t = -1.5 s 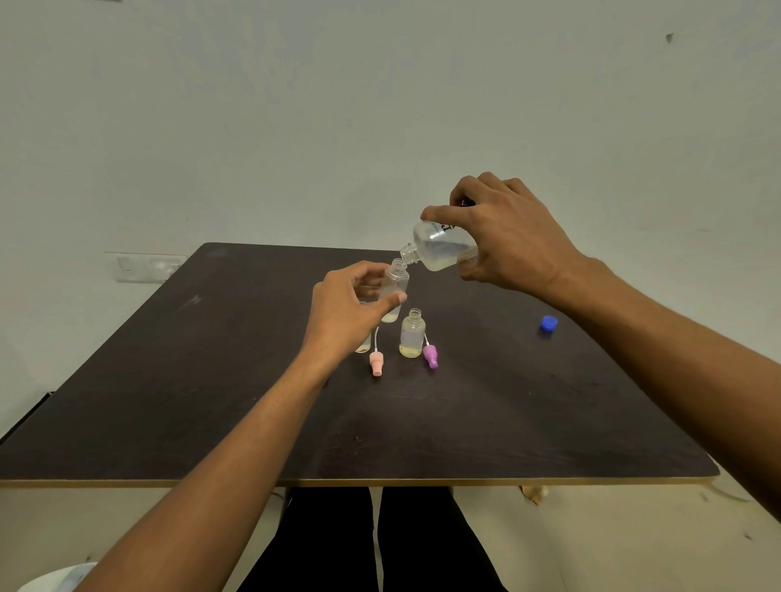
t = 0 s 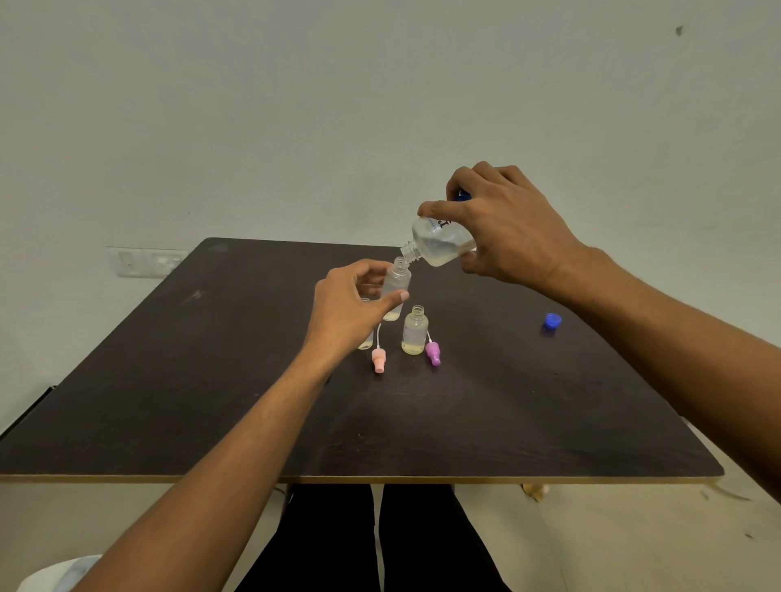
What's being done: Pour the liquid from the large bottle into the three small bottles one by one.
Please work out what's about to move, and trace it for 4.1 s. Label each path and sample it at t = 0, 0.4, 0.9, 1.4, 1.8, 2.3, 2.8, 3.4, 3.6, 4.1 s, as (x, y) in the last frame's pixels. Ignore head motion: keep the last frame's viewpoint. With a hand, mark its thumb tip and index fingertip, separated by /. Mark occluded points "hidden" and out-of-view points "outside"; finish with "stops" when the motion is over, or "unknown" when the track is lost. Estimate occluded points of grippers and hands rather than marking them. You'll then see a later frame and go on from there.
large clear bottle with blue label: (449, 234) (447, 233) (454, 248) (457, 272) (465, 281) (468, 287) (476, 296) (487, 308) (490, 310) (486, 303)
small slim clear bottle: (395, 289) (394, 290) (392, 288) (385, 284) (378, 286) (338, 282) (294, 313) (300, 323) (299, 323) hidden
left hand: (407, 294)/(395, 269) (406, 294)/(395, 269) (404, 293)/(392, 268) (397, 287)/(383, 264) (388, 289)/(374, 266) (349, 285)/(336, 266) (304, 316)/(293, 300) (308, 327)/(297, 310) (310, 333)/(292, 304) (393, 311)/(361, 245)
right hand: (467, 252)/(432, 206) (463, 251)/(428, 206) (457, 268)/(432, 215) (441, 280)/(461, 252) (451, 284)/(469, 256) (455, 288)/(474, 253) (464, 299)/(483, 264) (475, 311)/(493, 276) (477, 314)/(494, 279) (473, 306)/(493, 270)

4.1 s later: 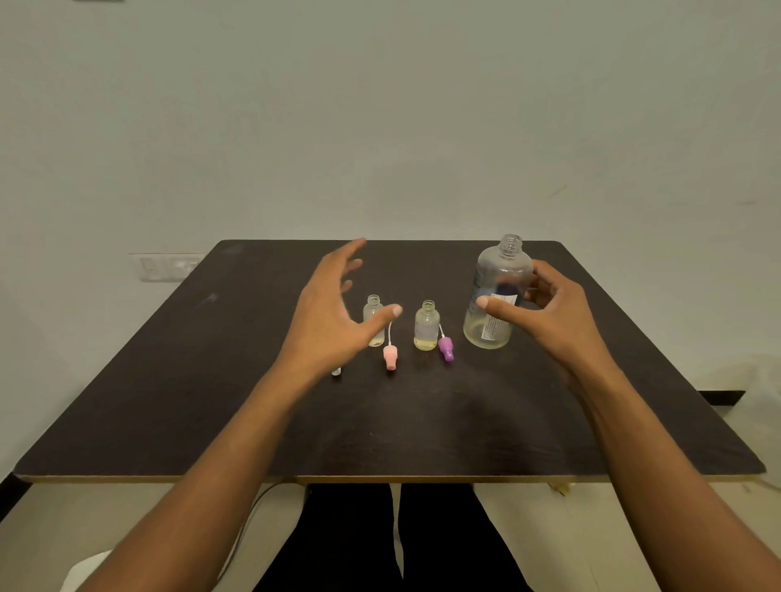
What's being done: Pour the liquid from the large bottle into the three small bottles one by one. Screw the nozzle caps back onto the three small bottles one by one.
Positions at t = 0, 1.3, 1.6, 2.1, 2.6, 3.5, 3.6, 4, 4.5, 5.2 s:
large clear bottle with blue label: (498, 295) (496, 295) (521, 277) (552, 261) (551, 263) stops
left hand: (399, 308)/(365, 241) (509, 321)/(476, 276) (535, 302)/(502, 263) (564, 279)/(535, 249) (557, 284)/(533, 257) (555, 291)/(516, 248) (556, 291)/(519, 248) (509, 315)/(485, 269) (441, 321)/(423, 285) (434, 328)/(419, 298)
right hand: (484, 299)/(504, 261) (494, 307)/(502, 264) (522, 286)/(526, 253) (550, 268)/(555, 244) (549, 271)/(553, 250) (563, 270)/(577, 245) (571, 270)/(584, 244) (557, 294)/(567, 261) (505, 315)/(507, 286) (457, 354)/(438, 348)

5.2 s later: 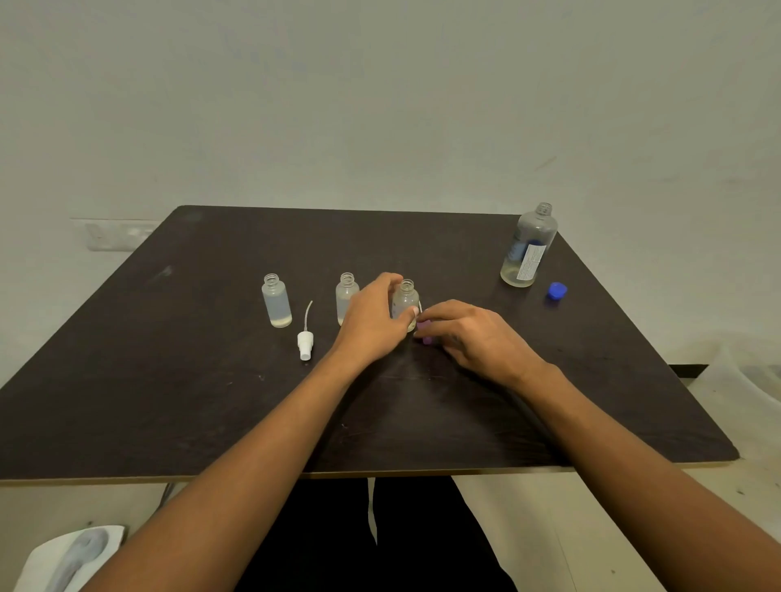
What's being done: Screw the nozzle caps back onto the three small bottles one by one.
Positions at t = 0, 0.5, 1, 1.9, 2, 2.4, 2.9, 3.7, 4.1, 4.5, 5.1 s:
small wide clear bottle: (406, 304) (405, 305) (417, 300) (430, 301) (430, 301) (429, 302) (434, 303) (437, 302) stops
purple spray nozzle cap: (427, 332) (424, 330) (464, 233) (437, 254) (436, 255) (436, 258) (441, 257) (444, 259) (453, 255) stops
left hand: (413, 310)/(398, 277) (412, 310)/(399, 285) (423, 302)/(415, 275) (441, 304)/(426, 266) (441, 303)/(426, 266) (441, 302)/(428, 265) (446, 301)/(431, 265) (454, 300)/(435, 267) (460, 299)/(442, 265) stops
right hand: (437, 338)/(417, 332) (434, 334)/(418, 330) (470, 238)/(467, 214) (442, 256)/(439, 231) (443, 259)/(440, 233) (442, 264)/(439, 240) (440, 259)/(438, 235) (447, 265)/(436, 241) (441, 256)/(444, 235) (439, 264)/(450, 252) (448, 266)/(446, 244)

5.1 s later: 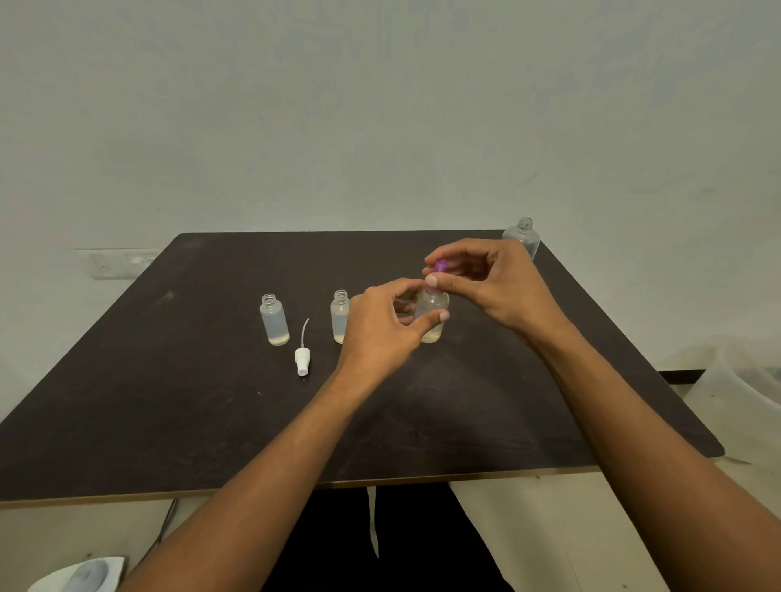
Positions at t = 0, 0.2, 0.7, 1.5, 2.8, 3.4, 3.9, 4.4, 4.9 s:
small slim clear bottle: (340, 316) (340, 316) (340, 316) (340, 316) (340, 316) (341, 316) (342, 313) (359, 307) (363, 309)
small wide clear bottle: (431, 314) (429, 316) (426, 284) (417, 252) (408, 262) stops
purple spray nozzle cap: (438, 272) (436, 273) (432, 254) (417, 234) (407, 238) (407, 238) (407, 238) (407, 238) hidden
pink spray nozzle cap: hidden hidden (360, 349) (360, 349) (360, 349) (360, 349) (376, 302) (382, 204) (370, 262)
left hand: (449, 310)/(429, 280) (445, 312)/(425, 281) (440, 286)/(423, 264) (423, 255)/(414, 248) (377, 296)/(352, 256) (348, 320)/(330, 293) (349, 315)/(337, 295) (370, 308)/(355, 279) (373, 307)/(358, 276)
right hand: (433, 279)/(430, 259) (429, 282)/(429, 260) (424, 261)/(425, 244) (414, 239)/(415, 228) (425, 258)/(421, 237) (366, 363)/(340, 359) (378, 309)/(363, 290) (378, 212)/(377, 191) (367, 266)/(363, 248)

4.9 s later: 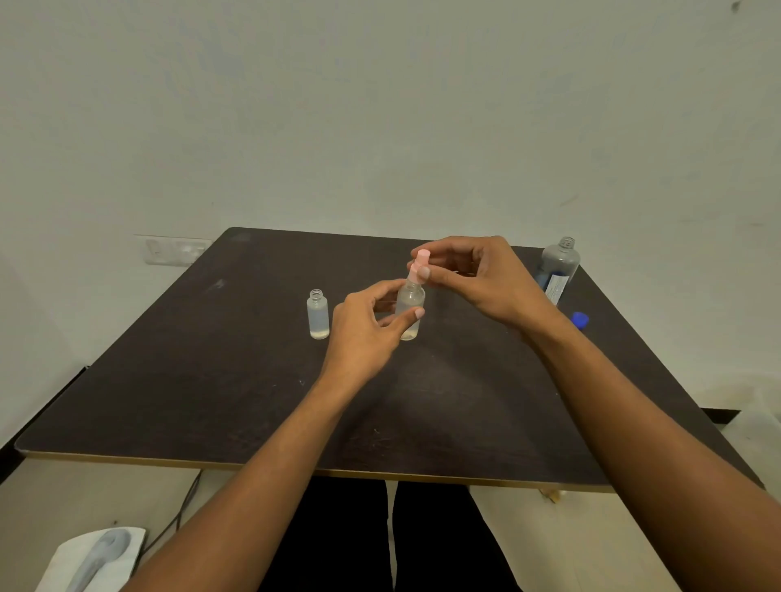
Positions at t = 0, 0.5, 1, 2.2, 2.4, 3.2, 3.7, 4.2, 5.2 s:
small slim clear bottle: (410, 310) (412, 313) (415, 310) (414, 310) (410, 312) (408, 281) (416, 264) (412, 267) (406, 270)
pink spray nozzle cap: (420, 266) (419, 271) (420, 265) (425, 271) (421, 273) (412, 248) (419, 238) (414, 241) (412, 242)
left hand: (420, 308)/(407, 278) (424, 308)/(410, 279) (428, 305)/(414, 276) (431, 308)/(410, 279) (425, 311)/(408, 281) (420, 278)/(408, 260) (422, 263)/(413, 248) (417, 269)/(405, 251) (382, 279)/(371, 246)
right hand: (421, 270)/(416, 252) (405, 277)/(420, 268) (409, 270)/(414, 260) (402, 276)/(429, 273) (395, 277)/(421, 274) (409, 252)/(405, 240) (420, 241)/(417, 236) (412, 243)/(410, 229) (406, 260)/(402, 233)

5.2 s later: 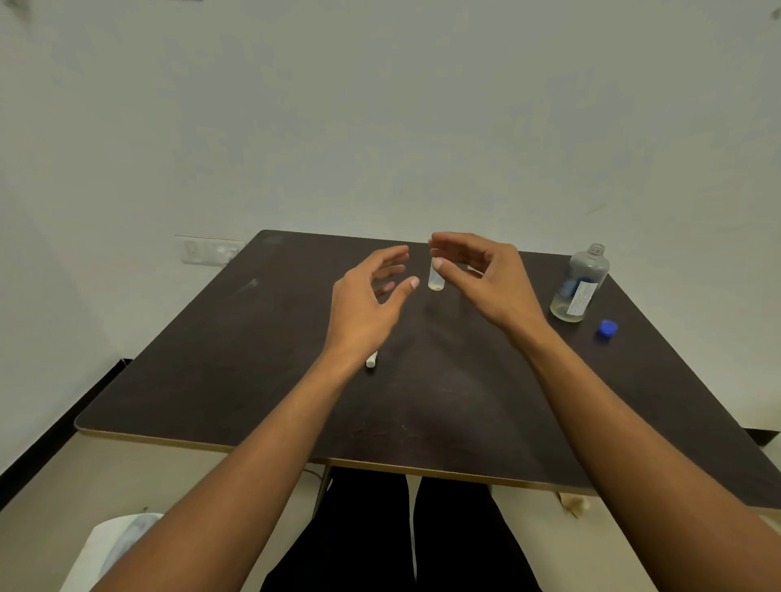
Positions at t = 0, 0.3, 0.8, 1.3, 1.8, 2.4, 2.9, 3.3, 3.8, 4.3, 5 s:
small slim clear bottle: (349, 311) (349, 311) (349, 311) (348, 313) (364, 306) (402, 302) (405, 300) (410, 304) (413, 304) (418, 303) (409, 303)
white spray nozzle cap: (371, 360) (371, 360) (371, 360) (364, 356) (399, 239) (411, 246) (409, 265) (414, 270) (417, 264) (423, 261) (414, 265)
left hand: (416, 280)/(405, 248) (380, 287)/(372, 256) (354, 320)/(339, 295) (353, 317)/(346, 299) (368, 310)/(362, 288) (409, 305)/(401, 279) (413, 300)/(404, 275) (417, 302)/(408, 278) (420, 297)/(412, 275) (426, 297)/(414, 273) (417, 296)/(407, 273)
right hand: (438, 262)/(435, 237) (423, 282)/(417, 259) (382, 360)/(350, 350) (374, 359)/(352, 356) (407, 237)/(404, 220) (417, 246)/(410, 226) (410, 266)/(410, 251) (412, 282)/(405, 263) (411, 271)/(408, 245) (404, 273)/(413, 254) (409, 279)/(400, 259)

